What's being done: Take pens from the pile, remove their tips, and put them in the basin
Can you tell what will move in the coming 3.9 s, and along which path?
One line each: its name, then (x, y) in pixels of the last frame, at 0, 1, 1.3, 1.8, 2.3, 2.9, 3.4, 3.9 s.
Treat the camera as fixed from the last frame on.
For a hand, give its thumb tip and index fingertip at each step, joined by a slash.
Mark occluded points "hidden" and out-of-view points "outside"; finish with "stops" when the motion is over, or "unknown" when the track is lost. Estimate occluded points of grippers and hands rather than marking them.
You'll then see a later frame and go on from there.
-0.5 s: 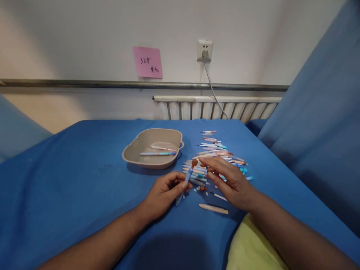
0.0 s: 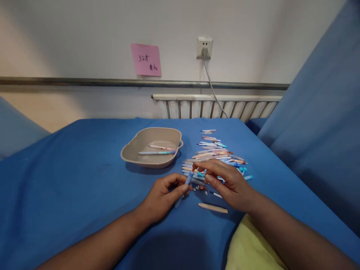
light blue pen with brown top: (186, 185) (153, 143) (157, 146) (158, 148) stops
left hand: (189, 187)/(190, 189) (153, 145)/(155, 145) (158, 149)/(157, 151) unknown
right hand: (208, 178)/(195, 165) (211, 168)/(204, 161) (208, 171)/(201, 165) (212, 164)/(206, 161) (227, 180)/(226, 180) (220, 187)/(218, 186) (223, 184)/(218, 185) (226, 188)/(222, 187)

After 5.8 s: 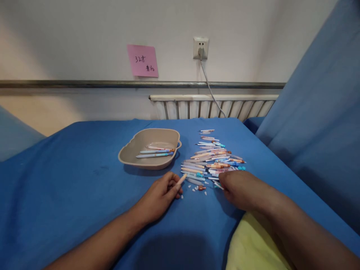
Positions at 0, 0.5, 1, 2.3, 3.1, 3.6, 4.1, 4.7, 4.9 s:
beige lower pen barrel: (178, 184) (176, 175) (171, 178) (176, 176) (184, 183) (175, 177) (169, 176) stops
thin white ink refill: (219, 186) (210, 179) (208, 178) (208, 173) (202, 175) (201, 181) (195, 181) stops
left hand: (182, 184)/(180, 186) (177, 180)/(182, 174) (179, 183)/(178, 186) (186, 179)/(181, 184) (195, 189)/(195, 188) (189, 180)/(187, 183) (184, 178)/(180, 181) stops
right hand: (228, 189)/(226, 190) (214, 183)/(214, 184) (213, 182)/(213, 183) (202, 177)/(203, 180) (194, 180)/(202, 191) (198, 176)/(201, 189) (200, 182)/(200, 188) stops

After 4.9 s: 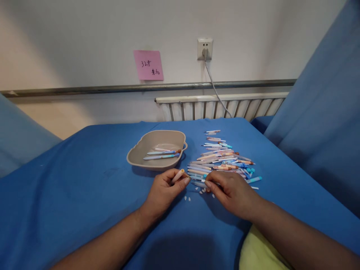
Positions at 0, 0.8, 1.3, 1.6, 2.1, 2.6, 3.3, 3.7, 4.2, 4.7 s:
beige lower pen barrel: (177, 177) (178, 178) (177, 178) (179, 179) (183, 182) (183, 181) (187, 181) (188, 183) (193, 195) (212, 208)
thin white ink refill: (202, 183) (202, 183) (203, 183) (203, 184) (203, 185) (202, 184) (201, 183) (202, 185) (206, 194) (222, 204)
left hand: (190, 180)/(187, 183) (192, 181)/(189, 183) (191, 181)/(188, 183) (193, 183)/(191, 184) (197, 186)/(194, 188) (198, 185)/(195, 188) (187, 180)/(189, 190) (187, 183)/(192, 187) (197, 198)/(201, 201) (216, 211)/(219, 219)
right hand: (208, 184)/(208, 190) (208, 186)/(208, 191) (208, 185)/(209, 191) (208, 186)/(208, 191) (206, 189)/(203, 190) (211, 192)/(195, 184) (215, 189)/(200, 183) (215, 189)/(200, 186) (211, 195)/(205, 194) (218, 182)/(198, 180)

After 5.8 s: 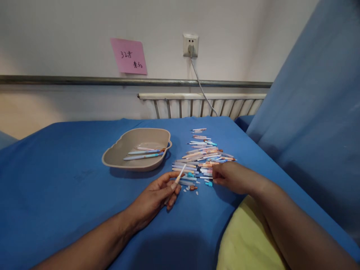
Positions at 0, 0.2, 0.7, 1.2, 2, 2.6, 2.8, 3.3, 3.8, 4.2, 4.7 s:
beige lower pen barrel: (175, 184) (175, 185) (175, 184) (171, 181) (170, 180) (170, 178) (171, 178) (178, 188) (184, 195) (182, 202) (182, 203)
thin white ink refill: (182, 171) (182, 171) (183, 171) (177, 166) (176, 165) (176, 164) (176, 165) (187, 179) hidden hidden hidden
light blue upper pen barrel: (234, 177) (234, 177) (234, 177) (234, 177) (234, 177) (234, 177) (231, 175) (201, 174) (196, 185) (190, 192) (190, 193)
left hand: (179, 183)/(184, 176) (180, 183)/(184, 176) (179, 183)/(184, 176) (176, 179)/(179, 170) (175, 177)/(178, 168) (175, 176)/(177, 168) (176, 177)/(178, 168) (183, 189)/(188, 182) (186, 197)/(192, 188) (189, 201)/(192, 198) (189, 201)/(191, 201)
right hand: (216, 181)/(217, 182) (213, 188)/(212, 185) (225, 174)/(225, 177) (212, 180)/(211, 183) (226, 168)/(227, 173) (240, 175)/(236, 173) (237, 177)/(235, 177) (207, 171)/(208, 175) (200, 183)/(199, 184) (195, 195)/(192, 194) (192, 198)/(193, 194)

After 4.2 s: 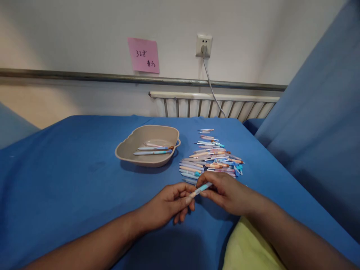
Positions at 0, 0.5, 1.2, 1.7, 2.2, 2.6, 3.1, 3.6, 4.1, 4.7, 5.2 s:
beige lower pen barrel: (189, 199) (189, 199) (191, 201) (189, 194) (188, 194) (190, 195) (191, 196) (189, 205) (191, 193) (177, 183) (173, 184)
light blue upper pen barrel: (203, 188) (202, 189) hidden hidden hidden hidden (203, 179) (201, 180) (204, 169) (180, 157) (177, 158)
left hand: (197, 199)/(199, 196) (197, 198)/(198, 198) (197, 200)/(198, 200) (196, 193)/(193, 193) (193, 186)/(192, 198) (197, 196)/(190, 200) (196, 196)/(195, 203) (195, 196)/(198, 203) (197, 187)/(196, 190) (183, 175)/(184, 173) (180, 169)/(179, 174)
right hand: (203, 193)/(200, 192) (199, 195)/(200, 192) (198, 197)/(201, 198) (198, 192)/(201, 196) (198, 189)/(202, 194) (198, 190)/(200, 194) (196, 189)/(198, 189) (195, 190)/(197, 190) (207, 173)/(207, 172) (230, 181)/(231, 182) (223, 178)/(222, 182)

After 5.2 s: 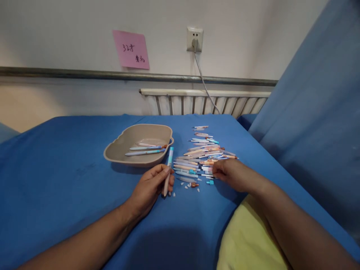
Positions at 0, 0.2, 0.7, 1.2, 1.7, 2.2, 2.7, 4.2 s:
beige lower pen barrel: (166, 184) (166, 185) (169, 188) (171, 189) (177, 186) (180, 190) (180, 191) (180, 201)
light blue upper pen barrel: (170, 157) (171, 158) (177, 163) (180, 165) (185, 174) (191, 181) (191, 183) (192, 186)
left hand: (172, 168)/(173, 174) (173, 169)/(173, 174) (177, 175)/(176, 182) (179, 177)/(177, 186) (184, 187)/(182, 190) (186, 193)/(185, 196) (186, 194)/(186, 197) (189, 197)/(193, 201)
right hand: (217, 175)/(217, 179) (216, 177)/(215, 182) (208, 179)/(208, 180) (207, 178)/(207, 178) (204, 168)/(204, 171) (205, 170)/(201, 174) (205, 173)/(201, 177) (199, 177)/(202, 177)

